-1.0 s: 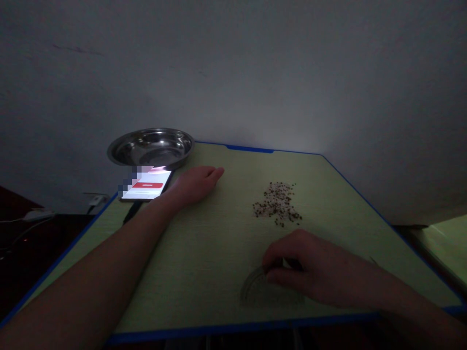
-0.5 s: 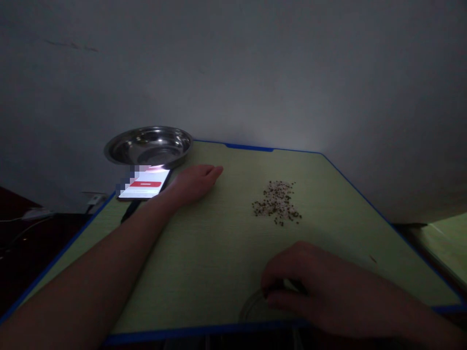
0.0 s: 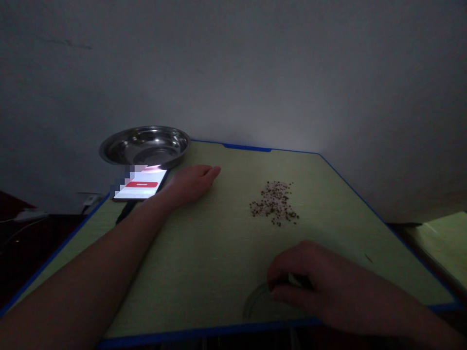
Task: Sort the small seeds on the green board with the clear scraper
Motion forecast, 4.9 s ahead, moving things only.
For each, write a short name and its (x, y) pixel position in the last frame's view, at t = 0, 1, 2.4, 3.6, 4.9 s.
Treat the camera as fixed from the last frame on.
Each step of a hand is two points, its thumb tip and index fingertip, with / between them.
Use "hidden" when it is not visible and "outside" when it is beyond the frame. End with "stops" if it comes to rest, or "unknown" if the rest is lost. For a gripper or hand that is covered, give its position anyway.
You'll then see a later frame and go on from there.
clear semicircular plastic scraper: (274, 301) (307, 194) (247, 173) (252, 224) (265, 242)
pile of small dark and white seeds: (274, 202) (274, 202) (274, 202) (265, 231) (269, 210)
left hand: (220, 169)/(213, 184) (218, 169)/(210, 185) (214, 163)/(206, 181) (212, 159)/(203, 178) (215, 162)/(206, 180)
right hand: (274, 295)/(271, 300) (312, 188)/(307, 185) (247, 164)/(245, 166) (254, 215)/(250, 217) (262, 232)/(258, 235)

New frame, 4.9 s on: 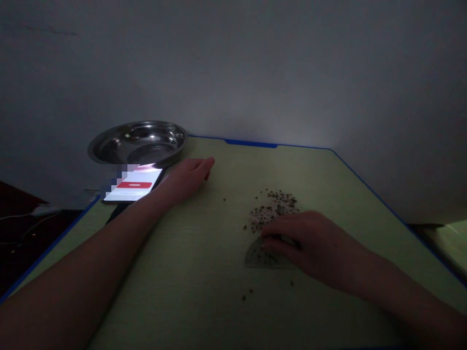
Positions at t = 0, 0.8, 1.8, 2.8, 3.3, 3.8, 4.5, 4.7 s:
clear semicircular plastic scraper: (269, 253) (264, 284) (311, 244) (285, 254) (294, 275) (319, 299) (291, 265) (285, 298)
pile of small dark and white seeds: (274, 216) (272, 219) (272, 221) (271, 233) (272, 236) (273, 239) (270, 233) (270, 230)
right hand: (266, 242)/(261, 244) (257, 270)/(260, 278) (300, 231)/(300, 236) (279, 245)/(283, 251) (287, 264)/(288, 268) (313, 292)/(308, 290) (280, 256)/(285, 262) (277, 284)/(282, 291)

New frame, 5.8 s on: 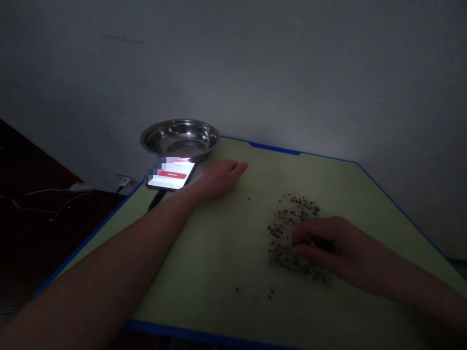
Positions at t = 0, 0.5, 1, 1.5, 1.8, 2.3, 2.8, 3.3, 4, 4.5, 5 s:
clear semicircular plastic scraper: (301, 263) (304, 262) (288, 272) (274, 274) (248, 276) (268, 316) (288, 313) (346, 261) (278, 170) (303, 184) (252, 188)
left hand: (247, 164)/(237, 181) (249, 164)/(240, 181) (249, 164)/(239, 181) (249, 165)/(239, 181) (249, 166)/(238, 182) (249, 166)/(238, 182) (248, 166)/(238, 182) (248, 162)/(234, 180) (240, 156)/(228, 174) stops
right hand: (292, 249)/(294, 258) (293, 250)/(295, 257) (282, 265)/(284, 270) (269, 263)/(273, 268) (242, 263)/(242, 264) (257, 299)/(256, 300) (278, 301)/(280, 305) (338, 238)/(346, 254) (279, 161)/(283, 169) (304, 179)/(308, 189) (250, 179)/(249, 182)

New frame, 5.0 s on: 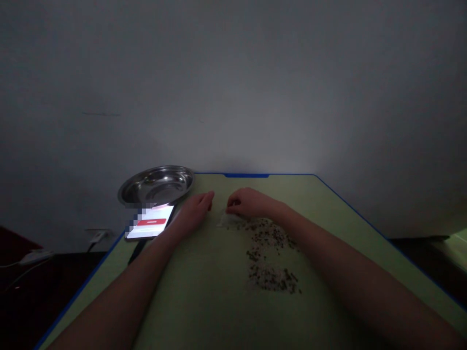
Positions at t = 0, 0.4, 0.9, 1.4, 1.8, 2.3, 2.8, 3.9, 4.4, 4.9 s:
clear semicircular plastic scraper: (232, 219) (234, 264) (277, 274) (274, 273) (288, 230) (305, 199) (276, 202) (250, 216) (353, 220) (312, 211)
pile of small dark and white seeds: (269, 255) (271, 272) (271, 257) (270, 249) (266, 236) (271, 231) (271, 231) (265, 240) (269, 236) (269, 236)
right hand: (229, 211)/(229, 213) (232, 257)/(228, 256) (274, 265)/(271, 271) (273, 267)/(273, 271) (287, 222)/(286, 226) (306, 192)/(310, 201) (277, 196)/(281, 204) (250, 210)/(251, 213) (360, 212)/(353, 210) (317, 204)/(314, 203)

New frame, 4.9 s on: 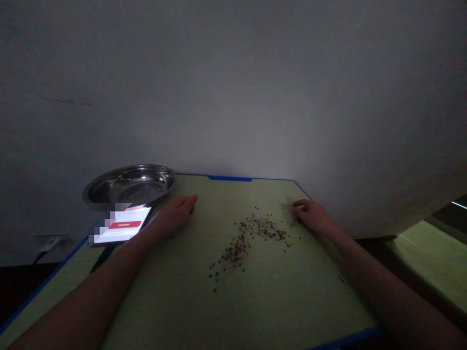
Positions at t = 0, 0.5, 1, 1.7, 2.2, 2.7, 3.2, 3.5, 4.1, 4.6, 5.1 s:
clear semicircular plastic scraper: (290, 215) (251, 202) (223, 218) (217, 281) (252, 250) (255, 298) (260, 258) (252, 274) (261, 253) (317, 231) (288, 220)
pile of small dark and white seeds: (250, 238) (251, 238) (246, 242) (241, 265) (245, 253) (253, 247) (256, 241) (257, 237) (259, 238) stops
right hand: (294, 209)/(292, 208) (254, 197)/(252, 197) (222, 211)/(218, 212) (214, 267)/(209, 270) (251, 240)/(250, 245) (256, 287)/(251, 292) (263, 249)/(262, 251) (256, 263)/(254, 268) (263, 243)/(262, 245) (319, 221)/(320, 222) (294, 212)/(291, 208)

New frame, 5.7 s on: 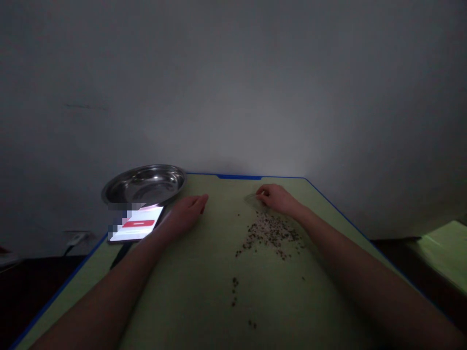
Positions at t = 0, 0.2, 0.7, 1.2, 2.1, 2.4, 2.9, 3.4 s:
clear semicircular plastic scraper: (256, 202) (240, 206) (233, 239) (224, 253) (276, 256) (262, 276) (261, 267) (275, 237)
pile of small dark and white seeds: (272, 233) (269, 234) (268, 245) (270, 251) (267, 241) (268, 234) (268, 238) (272, 239)
right hand: (258, 196)/(257, 197) (241, 199)/(239, 200) (231, 230)/(228, 231) (224, 237)/(221, 238) (271, 250)/(273, 257) (261, 267)/(263, 273) (260, 258)/(261, 263) (273, 228)/(275, 234)

